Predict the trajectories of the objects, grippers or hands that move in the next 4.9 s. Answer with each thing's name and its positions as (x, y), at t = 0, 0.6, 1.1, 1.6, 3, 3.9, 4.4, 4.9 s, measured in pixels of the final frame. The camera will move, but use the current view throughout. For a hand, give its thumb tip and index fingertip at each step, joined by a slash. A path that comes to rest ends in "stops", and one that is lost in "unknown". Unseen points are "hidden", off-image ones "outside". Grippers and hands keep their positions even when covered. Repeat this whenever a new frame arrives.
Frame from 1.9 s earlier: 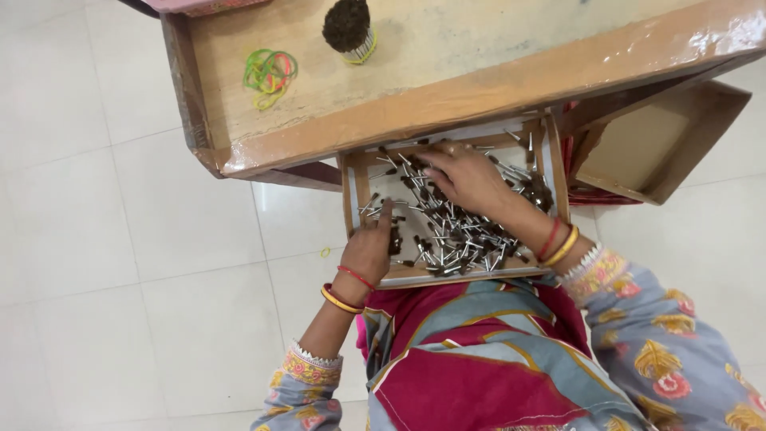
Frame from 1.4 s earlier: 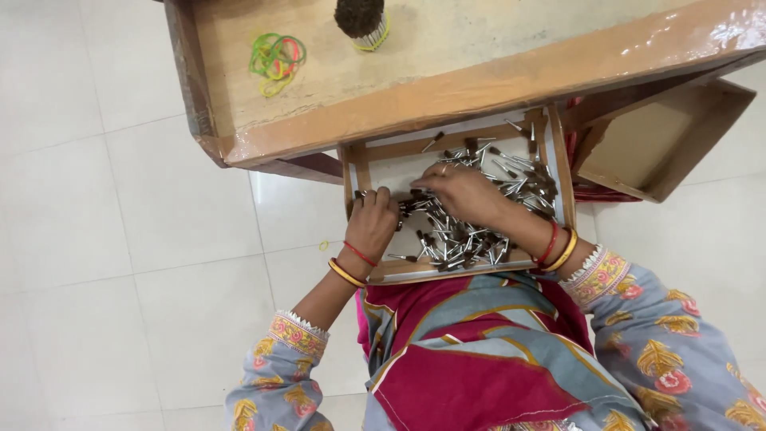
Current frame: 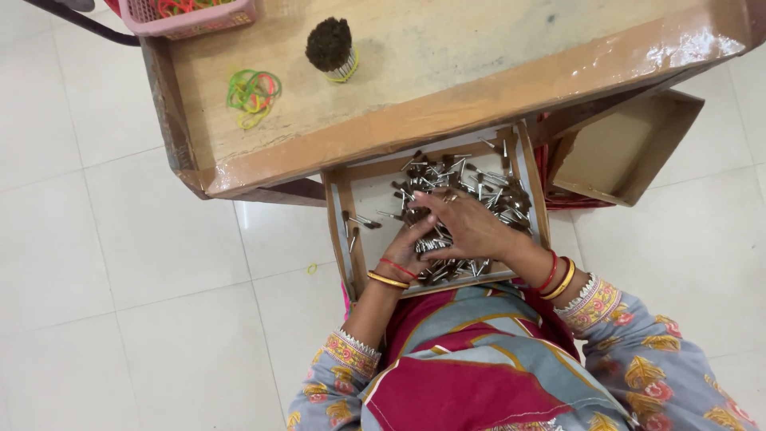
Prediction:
left hand: (432, 219)/(436, 202) (445, 240)/(428, 194) (426, 218)/(429, 207) (439, 243)/(443, 200) (444, 229)/(425, 188) (433, 226)/(429, 207) (448, 237)/(421, 185) (433, 229)/(425, 202)
right hand: (426, 261)/(419, 196) (428, 259)/(409, 211) (422, 269)/(405, 213) (434, 256)/(400, 216) (438, 242)/(423, 239) (452, 216)/(443, 210) (427, 240)/(418, 219) (453, 222)/(439, 215)

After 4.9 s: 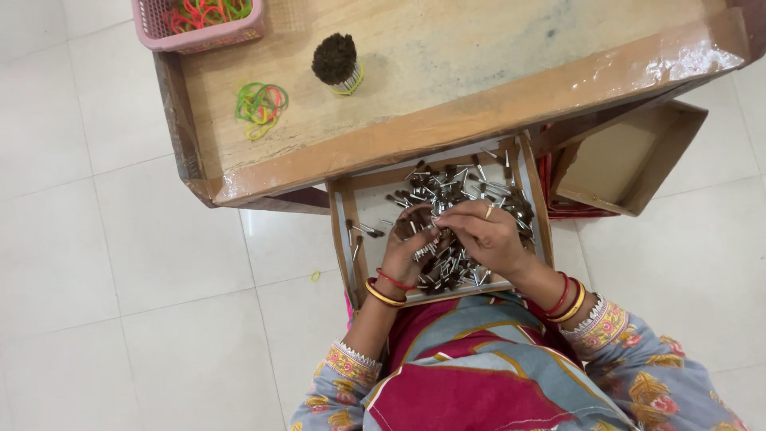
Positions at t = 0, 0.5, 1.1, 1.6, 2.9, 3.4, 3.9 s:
bundle of brown brush heads with metal ferrules: (424, 242) (420, 233) (427, 237) (424, 241) (431, 227) (427, 254) (384, 235)
left hand: (434, 234)/(427, 207) (442, 238)/(410, 184) (447, 237)/(406, 185) (430, 232)/(426, 203) (450, 233)/(439, 201) (436, 239)/(440, 207) (384, 228)/(387, 222)
right hand: (454, 226)/(440, 220) (433, 245)/(423, 228) (439, 231)/(420, 220) (445, 223)/(439, 213) (436, 237)/(417, 229) (423, 272)/(394, 217) (422, 236)/(408, 213)

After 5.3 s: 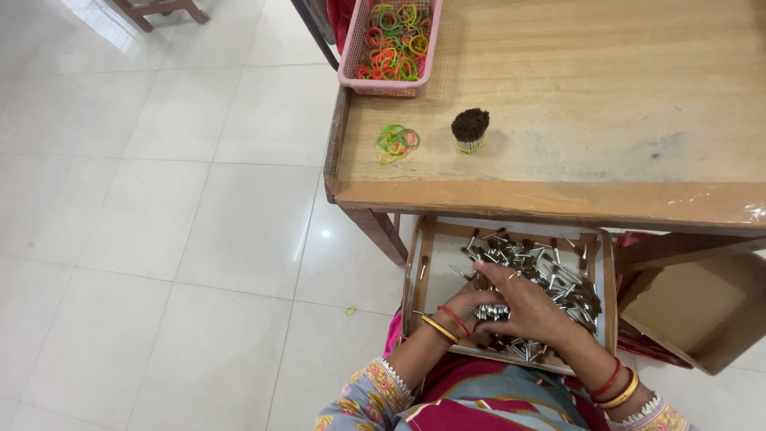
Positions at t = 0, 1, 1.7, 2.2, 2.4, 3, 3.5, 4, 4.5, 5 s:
bundle of brown brush heads with metal ferrules: (490, 310) (482, 290) (495, 282) (493, 275) (487, 290) (509, 293) (502, 287) (501, 293) (496, 305) (485, 294)
left hand: (501, 299)/(508, 272) (493, 284)/(496, 268) (512, 286)/(492, 240) (512, 283)/(497, 243) (498, 285)/(497, 265) (511, 312)/(493, 240) (514, 302)/(501, 239) (513, 307)/(483, 240) (506, 295)/(510, 266) (495, 282)/(506, 272)
right hand: (480, 324)/(480, 262) (520, 275)/(520, 267) (497, 300)/(481, 283) (498, 301)/(485, 280) (521, 282)/(517, 268) (503, 284)/(501, 276) (505, 278)/(503, 263) (501, 286)/(497, 262) (484, 314)/(486, 255) (478, 314)/(474, 243)

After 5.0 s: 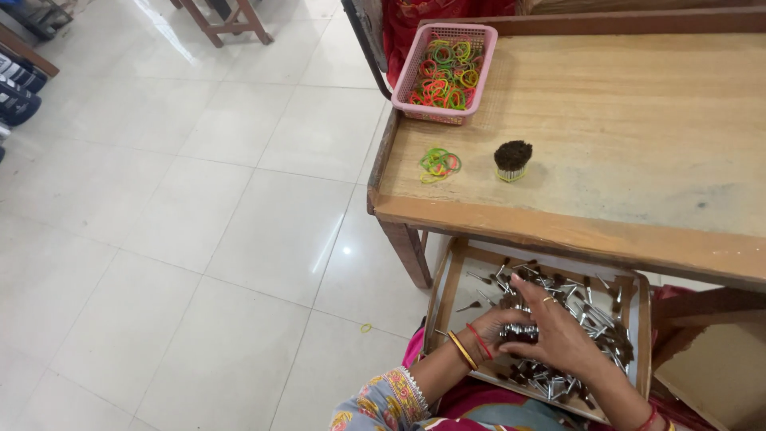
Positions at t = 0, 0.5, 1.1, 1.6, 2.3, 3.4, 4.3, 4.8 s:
bundle of brown brush heads with metal ferrules: (516, 329) (531, 333) (526, 323) (532, 316) (534, 330) (579, 303) (580, 318) (575, 301)
green rubber band: hidden hidden hidden hidden hidden (564, 276) (593, 308) (583, 286)
left hand: (527, 320)/(539, 313) (538, 335)/(547, 308) (541, 335)/(549, 304) (544, 346)/(536, 284) (517, 293)/(547, 303) (563, 289)/(553, 270) (603, 340)/(611, 293) (588, 281)/(606, 262)
right hand: (507, 347)/(512, 275) (516, 353)/(533, 280) (522, 351)/(521, 284) (513, 342)/(517, 292) (525, 321)/(530, 314) (597, 273)/(585, 279) (585, 285)/(575, 287) (592, 273)/(575, 270)

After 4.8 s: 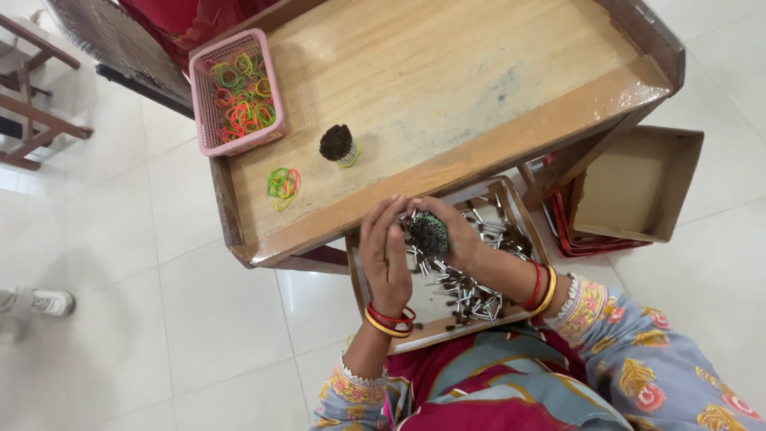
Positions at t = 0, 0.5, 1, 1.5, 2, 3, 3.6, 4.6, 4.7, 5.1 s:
bundle of brown brush heads with metal ferrules: (427, 233) (424, 248) (424, 246) (418, 222) (402, 214) (386, 150) (382, 161) (356, 153) stops
green rubber band: (425, 218) (413, 234) (417, 229) (409, 205) hidden hidden (374, 158) (355, 145) (357, 145) hidden
left hand: (395, 226)/(401, 201) (410, 243)/(404, 231) (399, 236)/(395, 228) (367, 239)/(366, 211) (405, 238)/(391, 236) (400, 155)/(388, 142) (371, 135)/(378, 138) (353, 129)/(357, 130) (352, 126)/(363, 132) (342, 134)/(356, 140)
right hand: (424, 204)/(413, 209) (407, 219)/(407, 225) (412, 215)/(409, 228) (407, 194)/(399, 203) (404, 180)/(394, 192) (412, 107)/(394, 101) (394, 147)/(390, 139) (423, 160)/(415, 148) (419, 150)/(411, 146) (412, 161)/(406, 159)

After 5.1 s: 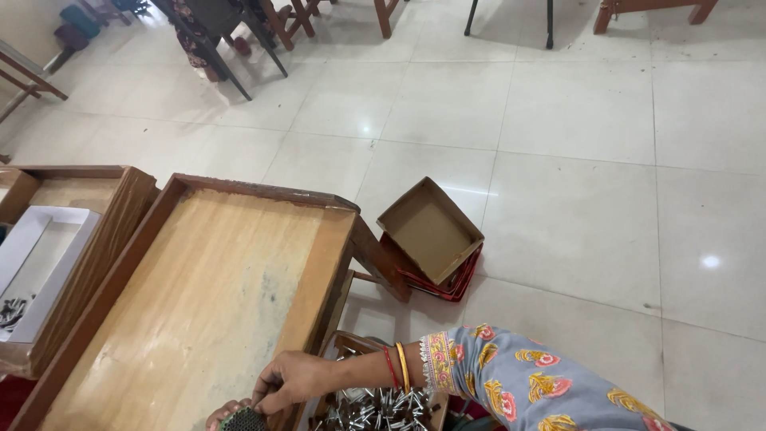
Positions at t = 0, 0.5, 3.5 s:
bundle of brown brush heads with metal ferrules: (243, 420) (253, 421) (210, 368)
right hand: (262, 406)/(261, 406) (249, 416)/(242, 402) (374, 351)/(364, 336)

